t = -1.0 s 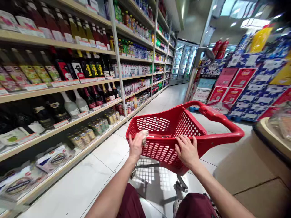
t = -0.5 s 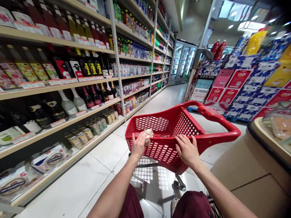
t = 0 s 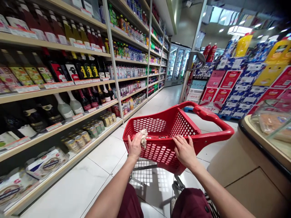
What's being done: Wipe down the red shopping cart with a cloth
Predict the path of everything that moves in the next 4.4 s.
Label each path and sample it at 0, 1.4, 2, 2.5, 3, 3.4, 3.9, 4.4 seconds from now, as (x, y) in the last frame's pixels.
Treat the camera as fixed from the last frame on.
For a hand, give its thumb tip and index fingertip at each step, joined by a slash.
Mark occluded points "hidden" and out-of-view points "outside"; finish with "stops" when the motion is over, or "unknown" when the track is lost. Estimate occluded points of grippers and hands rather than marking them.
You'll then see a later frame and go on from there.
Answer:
red shopping cart: (164, 139) (161, 141) (162, 140) (163, 140) (163, 141) (166, 142) (165, 141) (167, 144)
crumpled off-white cloth: (144, 137) (147, 143) (183, 136) (209, 136) (198, 154) (185, 152) (160, 141) (137, 153)
left hand: (142, 141)/(146, 134) (134, 153)/(140, 139) (135, 150)/(141, 139) (136, 150)/(141, 139) (137, 152)/(141, 139) (138, 154)/(141, 141) (133, 158)/(136, 146) (120, 161)/(122, 148)
right hand: (177, 146)/(172, 139) (147, 143)/(146, 140) (188, 142)/(180, 136) (209, 143)/(206, 136) (200, 153)/(198, 150) (186, 151)/(185, 150) (161, 150)/(161, 149) (135, 153)/(136, 154)

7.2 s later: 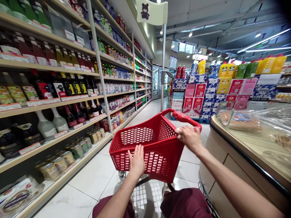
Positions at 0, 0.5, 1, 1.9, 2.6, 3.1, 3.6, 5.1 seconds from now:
red shopping cart: (148, 145) (148, 145) (149, 139) (145, 135) (144, 144) (149, 134) (144, 138) (133, 144)
crumpled off-white cloth: (179, 132) (186, 132) (176, 131) (166, 128) (174, 136) (165, 131) (179, 129) (167, 128)
left hand: (140, 161)/(143, 146) (141, 162)/(143, 147) (142, 149)/(144, 141) (142, 147)/(145, 138) (132, 154)/(136, 143) unknown
right hand: (182, 133)/(179, 132) (187, 133)/(186, 128) (176, 130)/(176, 127) (165, 130)/(164, 127) (176, 135)/(173, 133) (173, 135)/(174, 131) (169, 133)/(168, 130) (165, 132)/(163, 130)

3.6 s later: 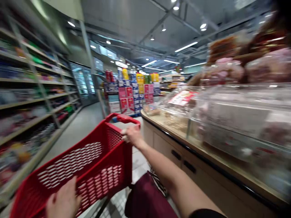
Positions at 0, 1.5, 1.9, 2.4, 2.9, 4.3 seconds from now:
red shopping cart: (89, 167) (69, 188) (78, 176) (89, 162) (99, 158) (102, 160)
crumpled off-white cloth: (124, 134) (113, 139) (100, 154) (101, 177) (100, 177) (108, 193)
left hand: (69, 200)/(71, 183) outside/(51, 203) outside/(61, 206) (81, 200)/(80, 192) (88, 195)/(93, 179) (84, 206)/(92, 184)
right hand: (117, 143)/(115, 141) (113, 144)/(110, 143) (99, 158)/(96, 160) (106, 173)/(100, 173) (106, 177)/(100, 175) (113, 187)/(109, 189)

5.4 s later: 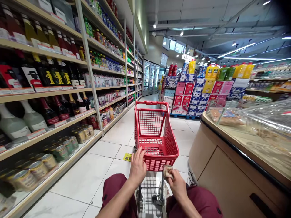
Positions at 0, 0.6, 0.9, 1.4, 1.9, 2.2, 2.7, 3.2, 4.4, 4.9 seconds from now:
crumpled off-white cloth: (167, 171) (161, 164) (159, 168) (153, 152) (173, 152) (160, 152) (164, 150) (165, 150) (151, 153) (167, 151)
left hand: (144, 163)/(148, 152) (160, 174)/(160, 165) (156, 170)/(161, 169) (138, 166)/(141, 151) (138, 165)/(141, 150) (138, 166)/(141, 151) (138, 165)/(141, 151) (143, 164)/(145, 151) (143, 166)/(144, 151) (140, 166)/(142, 151)
right hand: (170, 172)/(170, 172) (166, 169)/(166, 168) (162, 171)/(161, 160) (159, 158)/(154, 151) (168, 158)/(164, 149) (162, 158)/(158, 150) (164, 157)/(161, 148) (167, 159)/(163, 148) (163, 162)/(155, 152) (165, 160)/(160, 149)

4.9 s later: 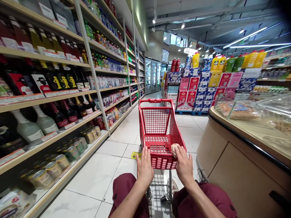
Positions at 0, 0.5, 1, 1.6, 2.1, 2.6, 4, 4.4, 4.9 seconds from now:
crumpled off-white cloth: (175, 149) (166, 148) (161, 151) (177, 149) (173, 148) (176, 147) (162, 147) (155, 149) (173, 147)
left hand: (148, 165)/(149, 150) (143, 166)/(146, 150) (150, 165)/(154, 151) (155, 167)/(157, 152) (158, 169)/(159, 153) (158, 169)/(159, 152) (147, 166)/(147, 151) (148, 166)/(148, 151) (149, 165)/(150, 150)
right hand: (174, 158)/(167, 147) (167, 158)/(160, 149) (173, 161)/(165, 151) (182, 162)/(173, 151) (180, 159)/(171, 149) (180, 159)/(173, 147) (169, 157)/(162, 145) (165, 159)/(157, 148) (175, 159)/(168, 147)

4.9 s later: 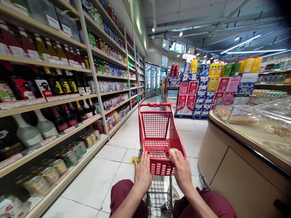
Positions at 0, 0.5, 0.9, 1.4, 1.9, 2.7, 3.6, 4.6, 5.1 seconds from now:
red shopping cart: (159, 140) (159, 139) (159, 139) (159, 139) (159, 140) (151, 146) (149, 148) (151, 152) (151, 152)
crumpled off-white cloth: (172, 153) (170, 153) (168, 154) (159, 154) (177, 153) (187, 153) (174, 147) (134, 141) (133, 141)
left hand: (148, 171)/(150, 155) (155, 174)/(156, 157) (150, 168)/(150, 154) (150, 169)/(150, 154) (153, 166)/(155, 159) (152, 157)/(154, 143) (149, 158)/(150, 144) (120, 154)/(126, 140) (116, 157)/(119, 140)
right hand: (175, 164)/(167, 152) (175, 165)/(169, 151) (175, 166)/(168, 153) (170, 166)/(161, 154) (182, 160)/(175, 151) (190, 162)/(182, 151) (185, 159)/(176, 146) (142, 151)/(136, 140) (142, 151)/(132, 141)

